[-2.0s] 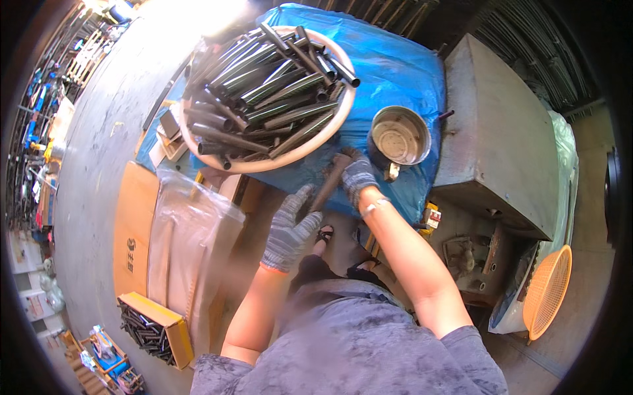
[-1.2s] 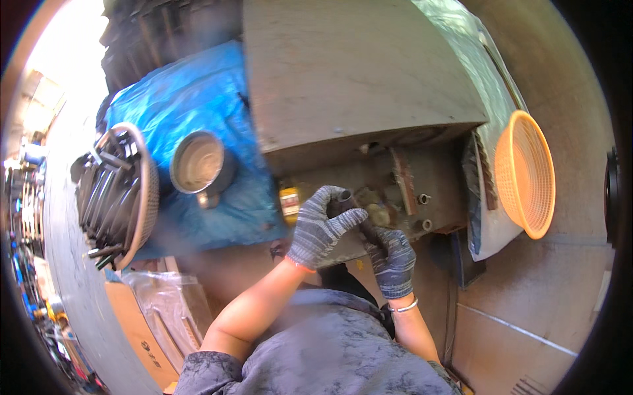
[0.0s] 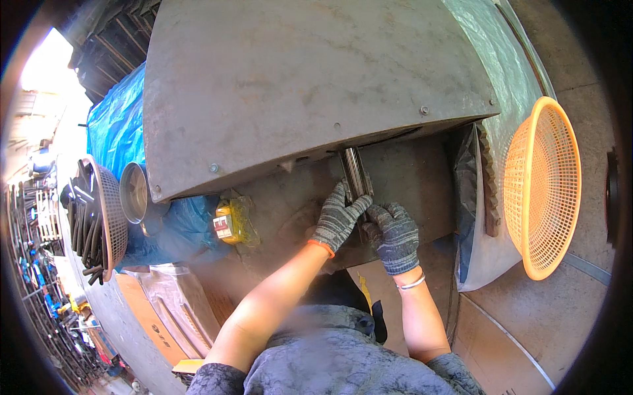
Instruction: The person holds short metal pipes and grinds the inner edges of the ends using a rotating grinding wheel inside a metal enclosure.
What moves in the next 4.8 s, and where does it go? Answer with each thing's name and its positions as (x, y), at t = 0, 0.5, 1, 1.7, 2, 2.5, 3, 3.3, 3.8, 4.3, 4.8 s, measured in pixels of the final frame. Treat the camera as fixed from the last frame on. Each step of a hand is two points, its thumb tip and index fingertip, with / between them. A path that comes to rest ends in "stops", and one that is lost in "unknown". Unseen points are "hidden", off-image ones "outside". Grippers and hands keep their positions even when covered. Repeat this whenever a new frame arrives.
right hand: (368, 227)/(370, 210) (367, 225)/(370, 208) (369, 224)/(372, 206) (368, 224)/(373, 202) stops

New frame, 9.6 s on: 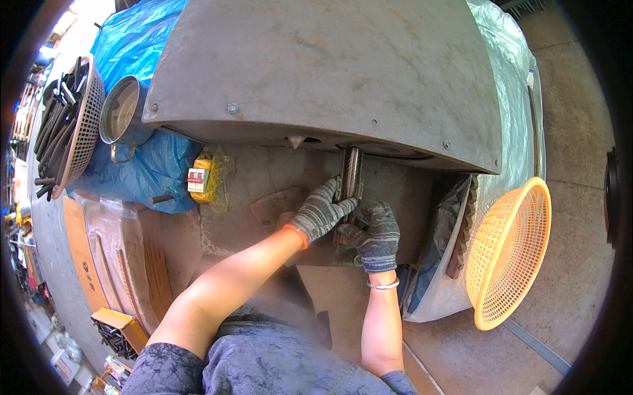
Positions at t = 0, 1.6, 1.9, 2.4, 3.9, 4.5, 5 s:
short glossy black pipe: (350, 182) (349, 189) (346, 224) (341, 230) (374, 188) (375, 190) (336, 229)
left hand: (355, 202)/(350, 187) (343, 196)/(331, 179) (358, 214)/(361, 197) (358, 219)/(360, 200) (382, 175)/(384, 176) (379, 187)/(383, 186) (342, 217)/(348, 193)
right hand: (346, 225)/(361, 208) (334, 224)/(354, 214) (325, 256)/(337, 237) (321, 259)/(332, 234) (366, 209)/(367, 195) (361, 226)/(362, 227) (324, 261)/(334, 257)

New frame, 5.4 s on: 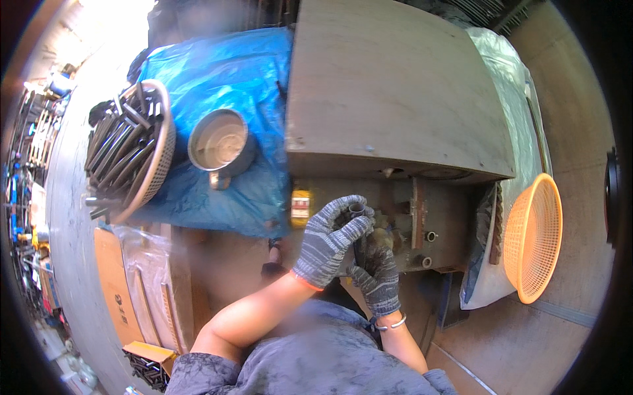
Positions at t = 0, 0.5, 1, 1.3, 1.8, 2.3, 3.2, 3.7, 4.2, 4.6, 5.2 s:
short glossy black pipe: (358, 235) (281, 240) (252, 242) (243, 248) (223, 242) (184, 267) (180, 242) (208, 233) (199, 224) (213, 224) (215, 225)
small black plug with blue ring: hidden hidden hidden hidden hidden hidden (186, 197) (225, 222) (232, 247) (237, 264) (233, 263)
left hand: (363, 223)/(362, 203) (277, 227)/(276, 206) (246, 228)/(246, 209) (232, 225)/(237, 209) (212, 232)/(220, 222) (182, 262)/(185, 252) (186, 250)/(179, 229) (221, 243)/(217, 217) (177, 209)/(193, 201) (199, 204)/(214, 200) (199, 209)/(223, 202)
right hand: (353, 265)/(361, 256) (289, 271)/(290, 258) (264, 274)/(264, 272) (256, 278)/(257, 277) (242, 277)/(242, 272) (211, 146)/(211, 137) (180, 206)/(185, 184) (223, 237)/(221, 215) (225, 252)/(226, 237) (240, 269)/(241, 252) (237, 267)/(239, 253)

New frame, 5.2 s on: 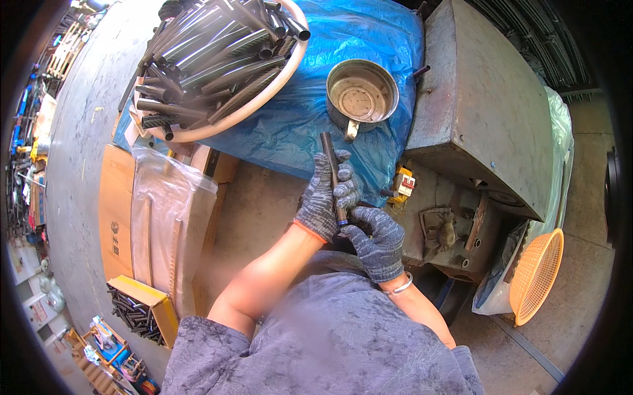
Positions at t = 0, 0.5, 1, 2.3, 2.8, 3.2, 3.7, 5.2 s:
short glossy black pipe: (333, 178) (336, 176) (338, 174) (338, 176) (345, 166) (351, 166) (351, 166) (456, 182)
small black plug with blue ring: (343, 224) (343, 223) (345, 221) (341, 222) (347, 212) (351, 210) (352, 211) (432, 222)
left hand: (319, 154)/(347, 156) (322, 156)/(349, 159) (326, 158)/(350, 161) (322, 165)/(349, 173) (330, 154)/(354, 163) (338, 151)/(361, 159) (340, 154)/(363, 163) (453, 173)/(465, 190)
right hand: (347, 230)/(354, 215) (347, 229)/(354, 216) (349, 226)/(355, 213) (344, 230)/(351, 220) (349, 220)/(357, 212) (354, 217)/(362, 209) (354, 219)/(362, 210) (428, 226)/(441, 226)

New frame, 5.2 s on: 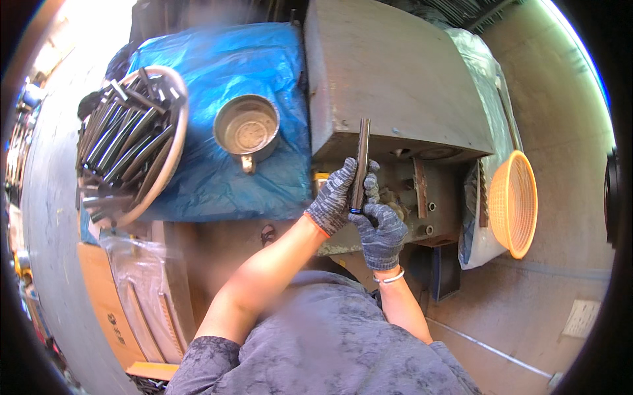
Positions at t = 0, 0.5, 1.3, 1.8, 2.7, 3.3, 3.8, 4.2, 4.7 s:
short glossy black pipe: (361, 165) (390, 181) (391, 187) (381, 184) (371, 183) (373, 183) (371, 184) (377, 188) (370, 190)
small black plug with blue ring: (355, 211) (377, 222) (382, 228) (378, 226) (367, 224) (366, 227) (365, 228) (370, 228) (370, 234)
left hand: (351, 159)/(376, 167) (382, 177)/(400, 186) (388, 188)/(398, 192) (384, 189)/(387, 185) (368, 174)/(382, 194) (376, 185)/(378, 195) (376, 186)/(378, 197) (377, 187)/(386, 191) (370, 194)/(374, 192)
right hand: (353, 217)/(366, 211) (374, 227)/(387, 223) (380, 232)/(396, 223) (375, 229)/(390, 219) (366, 227)/(377, 212) (365, 230)/(375, 211) (358, 232)/(371, 210) (361, 236)/(370, 217) (364, 240)/(375, 223)

